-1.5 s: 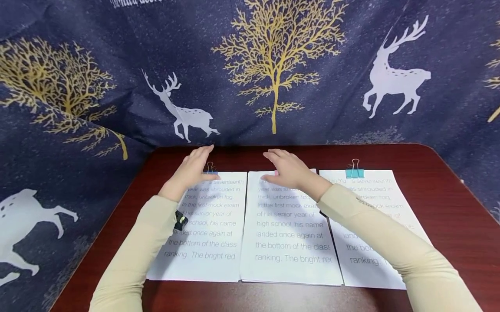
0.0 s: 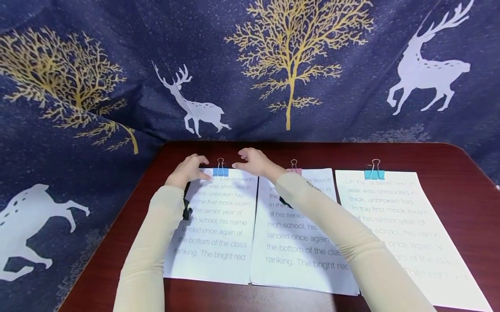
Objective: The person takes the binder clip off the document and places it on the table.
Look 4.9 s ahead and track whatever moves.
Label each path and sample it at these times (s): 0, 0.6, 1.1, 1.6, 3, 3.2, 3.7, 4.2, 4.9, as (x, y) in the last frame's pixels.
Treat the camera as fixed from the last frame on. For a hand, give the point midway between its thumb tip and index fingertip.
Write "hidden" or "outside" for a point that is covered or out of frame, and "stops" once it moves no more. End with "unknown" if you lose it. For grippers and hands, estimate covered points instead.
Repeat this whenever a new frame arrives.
blue binder clip: (220, 171) (220, 171) (220, 171) (220, 171) (221, 172) (221, 172) (219, 172) (216, 171) (215, 158)
left hand: (207, 171) (207, 174) (206, 177) (206, 176) (206, 174) (201, 171) (195, 171) (192, 172) (190, 173)
right hand: (235, 159) (231, 167) (231, 164) (223, 160) (218, 163) (218, 163) (217, 164) (213, 163) (214, 148)

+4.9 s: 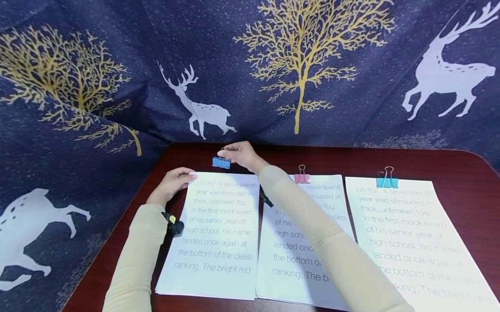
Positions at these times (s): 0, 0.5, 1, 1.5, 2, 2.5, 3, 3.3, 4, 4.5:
blue binder clip: (221, 162) (227, 167) stops
left hand: (195, 176) (196, 177) (197, 174) (194, 168) (204, 151) (238, 151) (261, 165) (267, 169) (274, 174) (274, 176)
right hand: (219, 151) (225, 155) (226, 161) (232, 151) (243, 141) (270, 135) (292, 153) (297, 162) (302, 175) (303, 172)

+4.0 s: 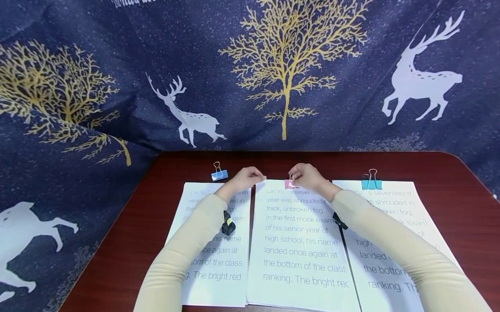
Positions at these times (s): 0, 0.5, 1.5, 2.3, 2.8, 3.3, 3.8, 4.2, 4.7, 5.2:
pink binder clip: (291, 183) (291, 183) (291, 182) (290, 185) (289, 182) (289, 178) (289, 174) (287, 173) (285, 176) (283, 177)
right hand: (290, 179) (291, 176) (287, 175) (286, 177) (284, 176) (285, 169) (285, 165) stops

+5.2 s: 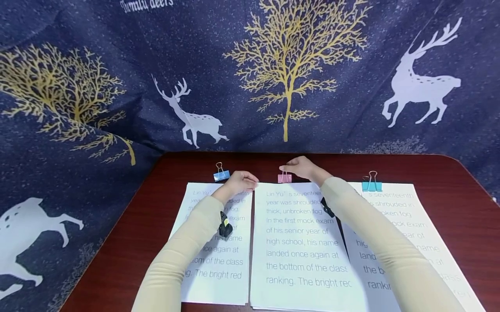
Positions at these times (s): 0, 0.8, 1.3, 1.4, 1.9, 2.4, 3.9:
left hand: (257, 183) (259, 171) (276, 173) (280, 174) (307, 177) (324, 183) (340, 184)
right hand: (283, 167) (300, 158) (334, 151) (340, 153) (360, 158) (368, 174) (372, 174)

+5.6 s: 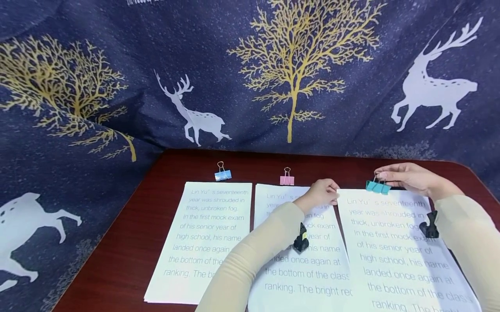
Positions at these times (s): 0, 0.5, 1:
teal binder clip: (378, 186) (374, 177) hidden

